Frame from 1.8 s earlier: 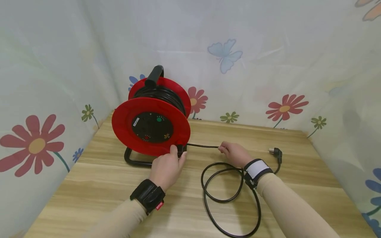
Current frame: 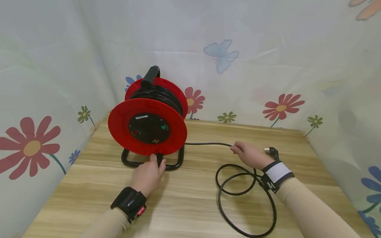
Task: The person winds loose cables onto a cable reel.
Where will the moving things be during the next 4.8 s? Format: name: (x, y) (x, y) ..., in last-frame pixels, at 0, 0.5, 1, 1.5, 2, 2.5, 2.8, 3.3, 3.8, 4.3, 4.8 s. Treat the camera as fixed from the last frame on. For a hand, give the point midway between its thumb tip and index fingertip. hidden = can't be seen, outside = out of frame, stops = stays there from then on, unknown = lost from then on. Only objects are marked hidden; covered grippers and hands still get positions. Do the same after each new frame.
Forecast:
black power cable with plug: (230, 165) (269, 171) (267, 166) (261, 166) (254, 165) (246, 164) (241, 162) (233, 161) (226, 162) (216, 161) (208, 160)
left hand: (164, 161) (164, 161) (162, 161) (157, 161) (150, 160) (145, 157) (140, 155) (130, 150) (126, 144) (120, 135) (121, 128)
right hand: (234, 150) (274, 158) (273, 160) (266, 160) (259, 160) (251, 158) (246, 157) (237, 155) (230, 155) (221, 155) (213, 155)

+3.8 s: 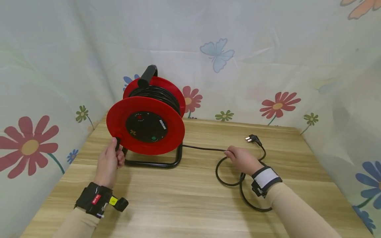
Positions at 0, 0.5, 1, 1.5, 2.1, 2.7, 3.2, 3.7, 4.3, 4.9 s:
black power cable with plug: (223, 159) (213, 159) (206, 158) (199, 159) (192, 160) (235, 153) (254, 160) (248, 160) (246, 160) (257, 167)
left hand: (124, 142) (119, 133) (119, 127) (122, 121) (127, 116) (122, 118) (125, 119) (132, 117) (135, 117) (126, 117)
right hand: (227, 153) (218, 153) (211, 153) (203, 153) (199, 156) (249, 160) (264, 157) (257, 159) (257, 160) (265, 161)

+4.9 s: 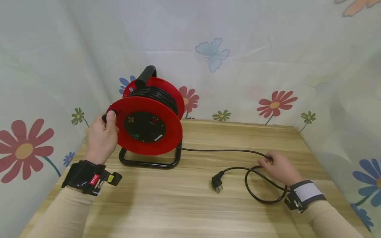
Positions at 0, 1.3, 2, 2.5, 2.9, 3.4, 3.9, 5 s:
black power cable with plug: (255, 167) (241, 160) (236, 161) (231, 160) (230, 160) (225, 160) (219, 159) (258, 153)
left hand: (121, 119) (147, 113) (156, 117) (165, 120) (172, 126) (177, 133) (180, 142) (178, 150)
right hand: (262, 161) (246, 155) (242, 155) (237, 154) (235, 154) (230, 153) (224, 153) (263, 150)

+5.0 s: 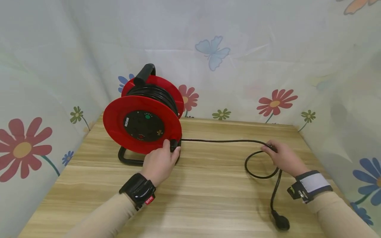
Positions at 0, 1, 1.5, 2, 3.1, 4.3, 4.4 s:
black power cable with plug: (257, 152) (253, 154) (248, 154) (242, 154) (236, 156) (243, 158) (243, 158)
left hand: (178, 149) (171, 153) (166, 157) (158, 159) (139, 157) (122, 143) (122, 143)
right hand: (263, 149) (260, 149) (255, 150) (249, 150) (242, 153) (248, 162) (249, 164)

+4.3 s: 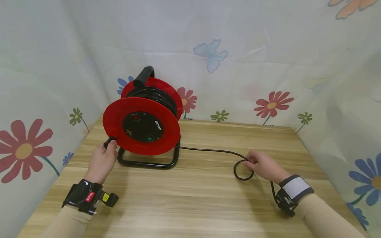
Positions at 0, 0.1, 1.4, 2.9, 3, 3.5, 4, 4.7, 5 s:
black power cable with plug: (241, 159) (241, 158) (241, 151) (223, 149) (222, 149) (216, 150) (209, 151) (205, 152) (203, 151)
left hand: (122, 144) (121, 144) (119, 139) (117, 120) (118, 119) (123, 115) (129, 113) (137, 112) (141, 113)
right hand: (246, 163) (247, 165) (250, 154) (228, 151) (227, 151) (223, 154) (219, 156) (218, 158) (216, 158)

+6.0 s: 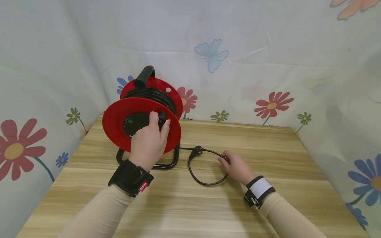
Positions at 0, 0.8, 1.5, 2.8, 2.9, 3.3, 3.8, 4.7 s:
black power cable with plug: (211, 151) (215, 154) (218, 155) (218, 157) (218, 156) (220, 154) (218, 154) (214, 154)
left hand: (168, 123) (179, 138) (180, 145) (168, 158) (167, 158) (164, 158) (159, 159) (150, 159)
right hand: (221, 158) (222, 159) (226, 160) (231, 161) (232, 162) (239, 162) (240, 161) (233, 159)

